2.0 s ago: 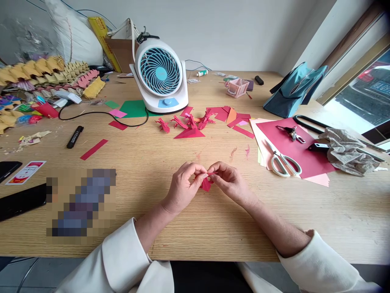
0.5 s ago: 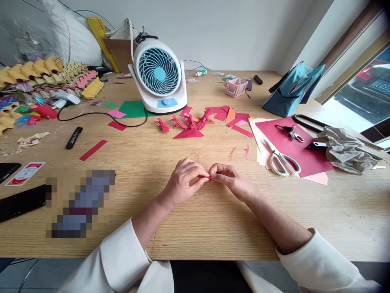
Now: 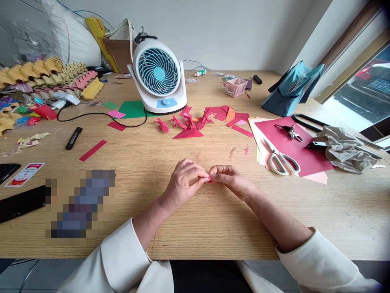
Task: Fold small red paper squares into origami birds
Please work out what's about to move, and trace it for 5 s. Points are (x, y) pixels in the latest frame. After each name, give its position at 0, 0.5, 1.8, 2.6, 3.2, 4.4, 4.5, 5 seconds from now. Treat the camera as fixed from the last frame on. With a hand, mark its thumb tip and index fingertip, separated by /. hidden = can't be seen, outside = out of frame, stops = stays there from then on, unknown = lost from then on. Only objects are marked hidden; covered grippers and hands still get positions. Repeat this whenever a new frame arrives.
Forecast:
left hand: (209, 177)/(208, 179) (209, 177)/(208, 181) (211, 180)/(211, 175) (207, 179)/(209, 165) (208, 178)/(210, 178) (210, 176)/(207, 179) stops

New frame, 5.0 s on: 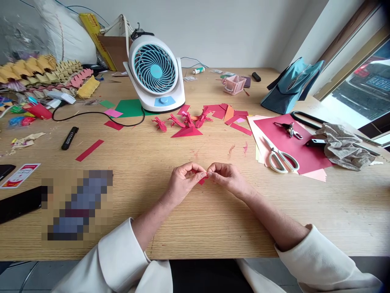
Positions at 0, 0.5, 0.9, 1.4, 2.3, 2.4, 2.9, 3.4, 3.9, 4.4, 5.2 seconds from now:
small red origami bird: (202, 180) (202, 180) (202, 179) (205, 178) (206, 176) (205, 176) (204, 174) (205, 175) (202, 175) (206, 174) (206, 171)
right hand: (206, 174)/(208, 178) (205, 175)/(208, 180) (204, 176)/(207, 179) (205, 176)/(207, 180) (206, 176)/(211, 180) (206, 176)/(211, 180) (207, 172)/(207, 173) (209, 174)/(208, 177) (202, 175)/(205, 173) (202, 174)/(207, 178) (210, 168)/(211, 166)

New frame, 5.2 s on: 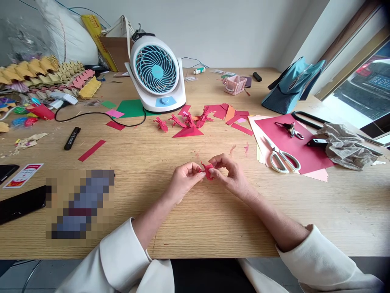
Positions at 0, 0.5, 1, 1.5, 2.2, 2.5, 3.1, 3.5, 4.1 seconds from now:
small red origami bird: (208, 171) (202, 168) (196, 164) (195, 160) stops
left hand: (206, 173)/(202, 174) (200, 170)/(197, 173) (187, 169)/(190, 161) (188, 166)/(189, 166) (191, 174)/(199, 165) (193, 176)/(198, 166) (193, 176)/(198, 169) (190, 175)/(197, 168) (178, 166)/(169, 177)
right hand: (211, 168)/(212, 166) (212, 167)/(211, 168) (214, 169)/(211, 168) (214, 171)/(209, 170) (207, 171)/(197, 166) (206, 172)/(197, 165) (202, 172)/(200, 170) (203, 171)/(200, 169) (205, 170)/(209, 178)

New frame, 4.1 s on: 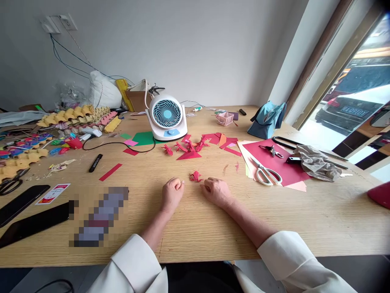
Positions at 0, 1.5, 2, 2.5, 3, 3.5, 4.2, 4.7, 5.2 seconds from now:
small red origami bird: (196, 177) (196, 177) (196, 175) (205, 166) (209, 160) stops
red folded paper triangle: (190, 155) (190, 155) (190, 155) (190, 155) (190, 155) (201, 165) (204, 169) (200, 181) (205, 186)
left hand: (182, 181)/(175, 190) (177, 163)/(169, 170) (177, 163)/(168, 171) (179, 164)/(170, 171) (186, 155)/(186, 154) (195, 169)/(192, 172) (203, 173)/(203, 173) (201, 173)/(198, 179) (205, 179)/(198, 184)
right hand: (204, 185)/(207, 191) (219, 176)/(223, 183) (193, 174)/(199, 166) (203, 166)/(207, 159) (210, 167)/(211, 161) (208, 170)/(208, 168) (203, 169)/(204, 175) (201, 176)/(206, 182) (205, 170)/(209, 177)

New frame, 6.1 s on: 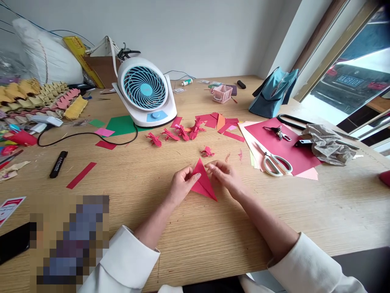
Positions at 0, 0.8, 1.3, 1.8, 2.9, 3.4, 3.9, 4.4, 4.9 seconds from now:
red folded paper triangle: (202, 182) (202, 175) (200, 171) (201, 169) (201, 176) (200, 171) (200, 172) (200, 175) (202, 178)
left hand: (201, 173)/(193, 180) (201, 173)/(198, 174) (203, 172)/(200, 171) (201, 171)/(199, 172) (200, 172)/(198, 168) (201, 174)/(200, 171) (200, 175)/(199, 174) (198, 174)/(197, 171) (192, 172)/(196, 170)
right hand: (208, 167)/(207, 171) (202, 176)/(209, 180) (202, 174)/(207, 176) (204, 172)/(207, 174) (209, 173)/(202, 173) (202, 173)/(207, 176) (202, 175)/(208, 175) (205, 173)/(208, 174) (207, 171)/(208, 175)

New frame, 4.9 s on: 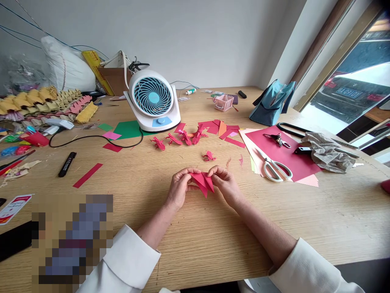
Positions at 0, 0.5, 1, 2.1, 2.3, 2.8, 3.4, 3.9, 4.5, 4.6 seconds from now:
red folded paper triangle: (203, 181) (205, 179) (208, 179) (205, 178) (199, 173) (200, 176) stops
left hand: (194, 175)/(198, 173) (193, 172)/(199, 170) (194, 174)/(200, 171) (202, 175)/(200, 175) (196, 170)/(193, 169) (200, 172)/(200, 171) (202, 174)/(199, 175) stops
right hand: (208, 174)/(210, 177) (211, 172)/(210, 177) (212, 171)/(212, 174) (211, 170)/(210, 169) (207, 173)/(209, 170) (208, 173)/(210, 174) stops

